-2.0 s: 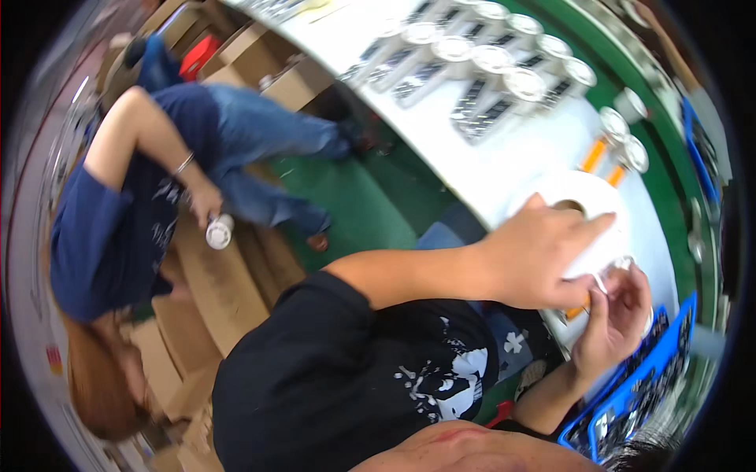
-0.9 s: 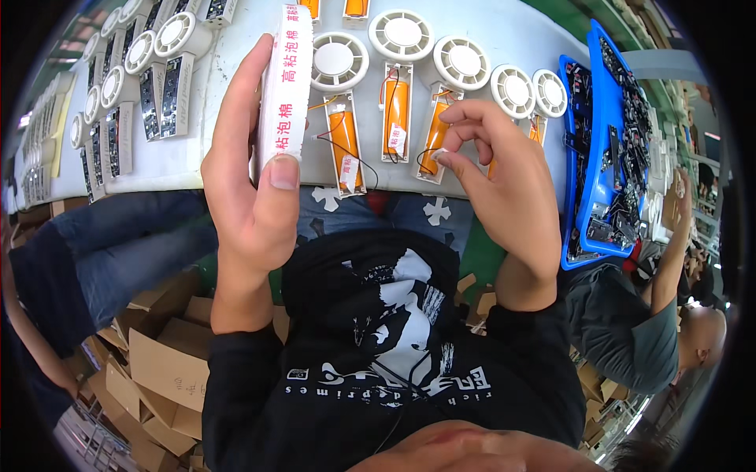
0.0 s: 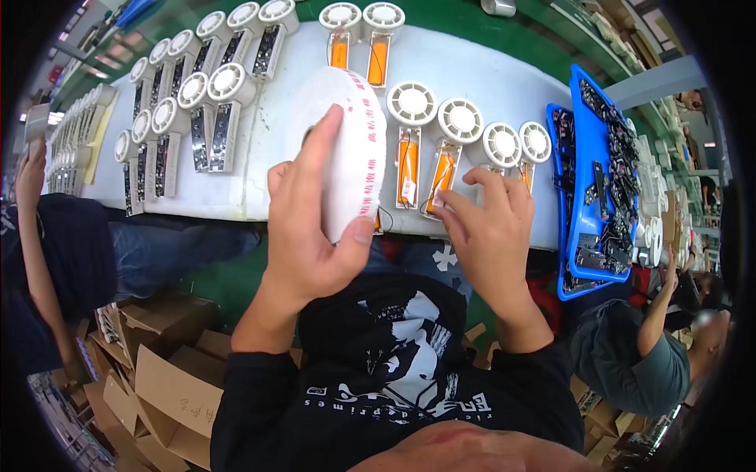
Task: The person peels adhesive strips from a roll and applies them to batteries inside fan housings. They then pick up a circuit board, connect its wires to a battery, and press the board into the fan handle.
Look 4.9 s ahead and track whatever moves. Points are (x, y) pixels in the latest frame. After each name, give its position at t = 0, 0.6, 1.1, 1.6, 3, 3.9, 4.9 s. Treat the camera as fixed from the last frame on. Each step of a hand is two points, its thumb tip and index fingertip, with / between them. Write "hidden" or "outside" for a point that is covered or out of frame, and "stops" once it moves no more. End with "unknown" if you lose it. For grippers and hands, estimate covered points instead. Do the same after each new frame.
white foam tape roll: (337, 147) (350, 143) (307, 114) (347, 138) (365, 149) (379, 139) (332, 135)
small foam tape strip: hidden hidden (510, 219) (498, 226) (491, 224) hidden (490, 221)
small foam tape strip: hidden hidden hidden hidden hidden (449, 199) (528, 213)
left hand: (370, 217)/(326, 117) (391, 211)/(376, 114) (320, 159)/(298, 89) (340, 184)/(320, 100) (386, 217)/(355, 111) (421, 207)/(419, 110) (332, 179)/(302, 97)
right hand: (448, 213)/(452, 200) (421, 210)/(430, 174) (497, 220)/(558, 183) (507, 227)/(498, 192) (504, 231)/(505, 213) (451, 224)/(481, 172) (529, 216)/(546, 189)

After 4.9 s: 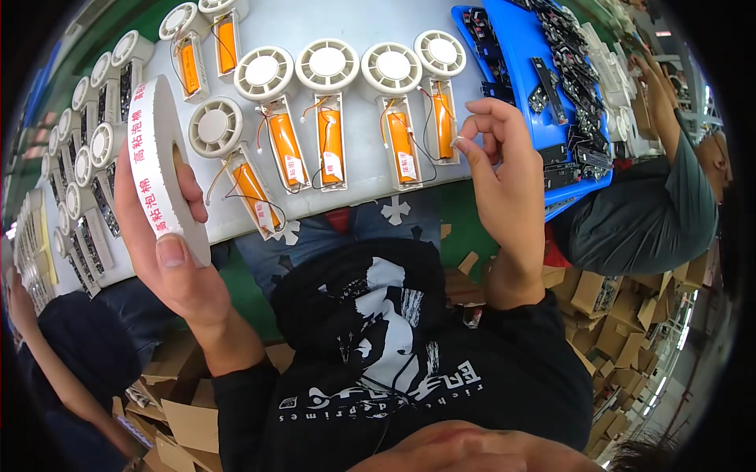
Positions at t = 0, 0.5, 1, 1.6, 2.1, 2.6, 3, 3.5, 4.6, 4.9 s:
white foam tape roll: (163, 171) (169, 170) (208, 148) (193, 162) (144, 158) (129, 187) (134, 188) (135, 183) (128, 114) (127, 143)
small foam tape strip: hidden hidden hidden hidden (104, 298) (181, 66) (200, 78) (191, 78) stops
small foam tape strip: hidden hidden hidden hidden hidden hidden hidden hidden (65, 206) outside
left hand: (150, 238)/(140, 139) (162, 237)/(141, 140) (214, 208)/(155, 135) (259, 202)/(169, 139) (129, 217)/(123, 149) (114, 267)/(101, 185) (112, 263)/(106, 180) (132, 245)/(100, 173) (98, 185)/(115, 118) (110, 196)/(112, 144)
right hand: (461, 143)/(471, 106) (453, 143)/(450, 125) (457, 144)/(463, 135) (269, 207)/(203, 163) (180, 231)/(74, 218) (196, 57)/(164, 49) (209, 63)/(181, 58) (211, 59)/(202, 57) (105, 163)/(67, 126) outside

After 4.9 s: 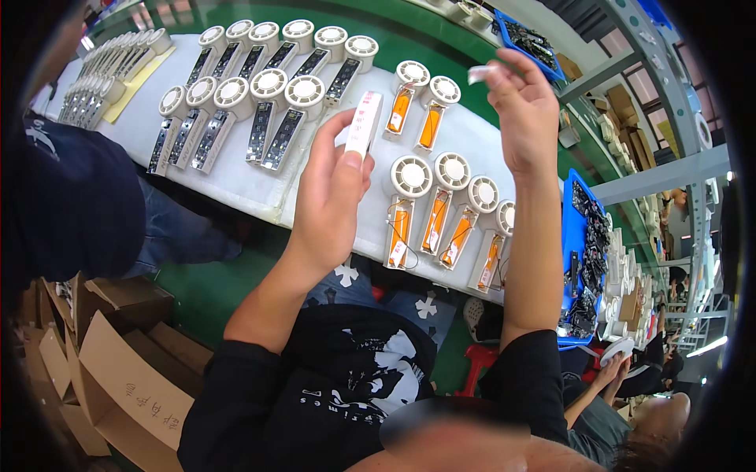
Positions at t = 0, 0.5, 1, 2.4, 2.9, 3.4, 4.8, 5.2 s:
white foam tape roll: (364, 124) (373, 136) (383, 142) (550, 178) (549, 175) (549, 175) (549, 179) (549, 147)
white fan housing with orange battery: hidden hidden hidden (544, 99) (544, 99) (523, 86) (483, 128) (483, 128)
small foam tape strip: (478, 74) (432, 132) stops
left hand: (361, 147)/(364, 114) (365, 164)/(370, 123) (376, 171)/(375, 123) (381, 186)/(393, 174) (382, 197)/(398, 188) (391, 218)/(410, 206) (390, 200)/(407, 192) (528, 165)/(538, 116)
right hand: (472, 82)/(476, 58) (435, 134)/(433, 117) (430, 136)/(431, 124) (581, 178)/(585, 188) (577, 157)/(566, 151) (541, 90)/(550, 99) (567, 163)/(578, 166) (562, 148)/(558, 128)

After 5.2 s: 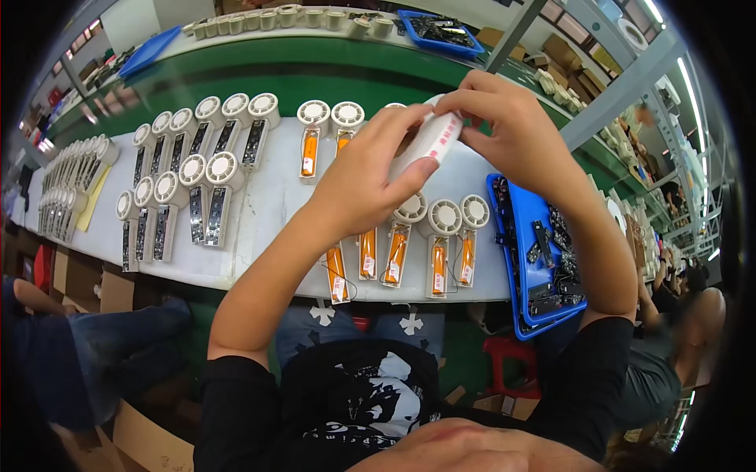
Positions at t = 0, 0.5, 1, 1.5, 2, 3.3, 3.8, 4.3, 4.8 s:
white foam tape roll: (428, 139) (392, 90) (384, 81) (355, 65) (353, 67) (463, 180) (446, 168) stops
small foam tape strip: hidden hidden (387, 89) (398, 165) (394, 165) hidden (399, 165) stops
left hand: (424, 165)/(419, 110) (423, 119)/(403, 79) (386, 93)/(379, 75) (341, 83)/(340, 63) (344, 88)/(341, 68) (502, 173)/(494, 169) (466, 169)/(476, 124) (430, 170)/(423, 98) (413, 198)/(425, 122)
right hand: (462, 128)/(448, 110) (442, 108)/(440, 58) (407, 101)/(403, 59) (410, 162)/(397, 136) (403, 158)/(394, 139) (543, 257)/(518, 235) (423, 336)/(441, 218) (419, 316)/(436, 195) (395, 351)/(439, 242)

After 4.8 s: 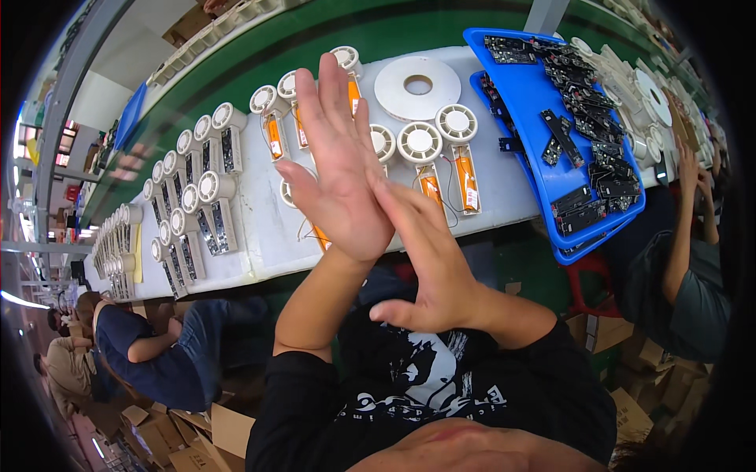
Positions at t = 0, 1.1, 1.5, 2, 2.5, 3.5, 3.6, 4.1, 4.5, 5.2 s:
black circuit board: hidden hidden hidden (593, 191) (492, 256) (306, 256) (315, 259) (297, 238) (314, 247) (318, 239)
left hand: (268, 168)/(310, 66) (427, 289)/(431, 301) (402, 281)/(400, 280) (431, 293)/(430, 289) (439, 297)/(438, 279) (304, 262)/(317, 238) (309, 263)/(331, 237) (279, 235)/(303, 207) (309, 243)/(316, 213) (321, 246)/(320, 214)
right hand: (364, 315)/(385, 180) (472, 300)/(479, 288) (504, 295)/(513, 290) (594, 215)/(590, 197) (516, 240)/(520, 234) (344, 239)/(330, 227) (340, 241)/(323, 229) (326, 221)/(319, 212) (323, 217)/(314, 212) (330, 219)/(322, 214)

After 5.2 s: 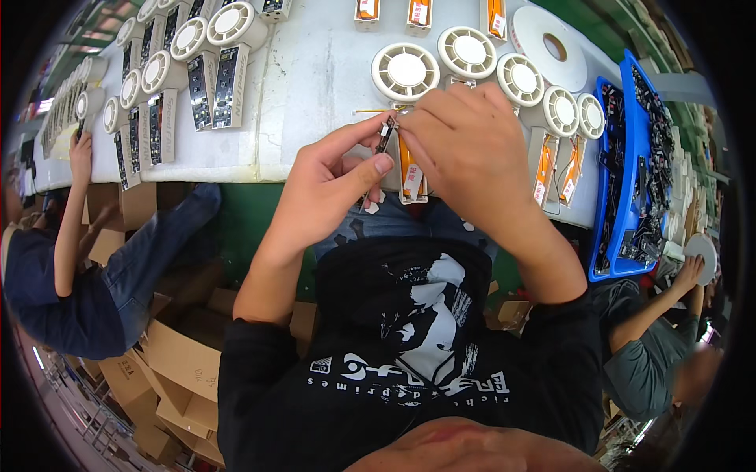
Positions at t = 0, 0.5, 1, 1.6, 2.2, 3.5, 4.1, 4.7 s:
black circuit board: (380, 151) (379, 155) (376, 161) (370, 162) (373, 157) (367, 159) (399, 161) (434, 164)
white fan housing with orange battery: (409, 118) (409, 118) (409, 118) (409, 118) (409, 118) (409, 118) (409, 120) (380, 127)
left hand: (385, 163)/(391, 117) (381, 173)/(397, 141) (377, 179)/(391, 141) (371, 149)/(386, 119) (380, 154)/(389, 113) (376, 164)/(391, 130) (405, 124)/(423, 68) (379, 122)/(397, 81)
right hand: (414, 133)/(413, 124) (419, 143)/(403, 127) (392, 122)/(376, 106) (403, 124)/(400, 111) (406, 125)/(407, 115) (408, 137)/(384, 119) (454, 169)/(444, 137) (431, 178)/(434, 150)

